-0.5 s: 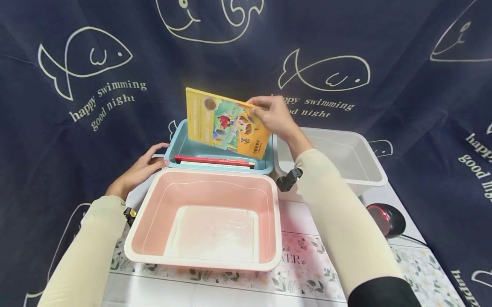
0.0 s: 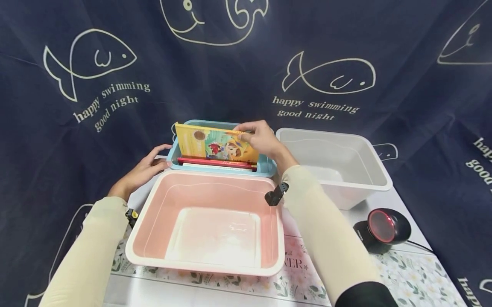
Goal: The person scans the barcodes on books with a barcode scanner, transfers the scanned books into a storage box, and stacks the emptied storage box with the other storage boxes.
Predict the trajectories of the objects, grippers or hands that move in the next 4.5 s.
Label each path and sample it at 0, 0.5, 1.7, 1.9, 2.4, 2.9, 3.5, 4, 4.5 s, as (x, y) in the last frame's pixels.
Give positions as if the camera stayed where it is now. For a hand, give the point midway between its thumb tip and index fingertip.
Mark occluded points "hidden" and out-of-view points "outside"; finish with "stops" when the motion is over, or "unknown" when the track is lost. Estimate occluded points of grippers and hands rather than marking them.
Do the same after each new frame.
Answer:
yellow picture book: (218, 145) (214, 155) (215, 160) hidden hidden hidden hidden hidden hidden
pink plastic storage box: (209, 222) (209, 222) (209, 222) (209, 222) (209, 222) (209, 222) (227, 220) (279, 193) (328, 159)
left hand: (173, 154) (173, 154) (160, 170) (153, 190) (148, 214) (146, 216) (157, 214) (189, 188) (248, 138)
right hand: (241, 135) (235, 154) (253, 156) (270, 181) (284, 225) (284, 225) (313, 221) (384, 193) (423, 147)

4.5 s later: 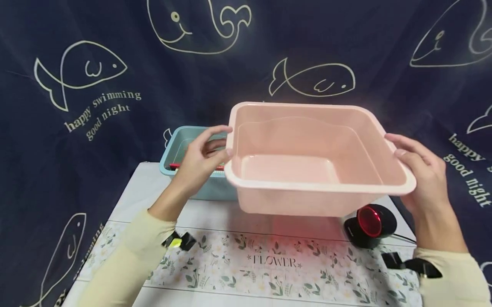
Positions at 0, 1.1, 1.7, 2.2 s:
pink plastic storage box: (314, 158) (330, 135) (322, 151) (319, 157)
left hand: (236, 140) (279, 110) (275, 138) (275, 149)
right hand: (398, 144) (398, 117) (378, 142) (372, 152)

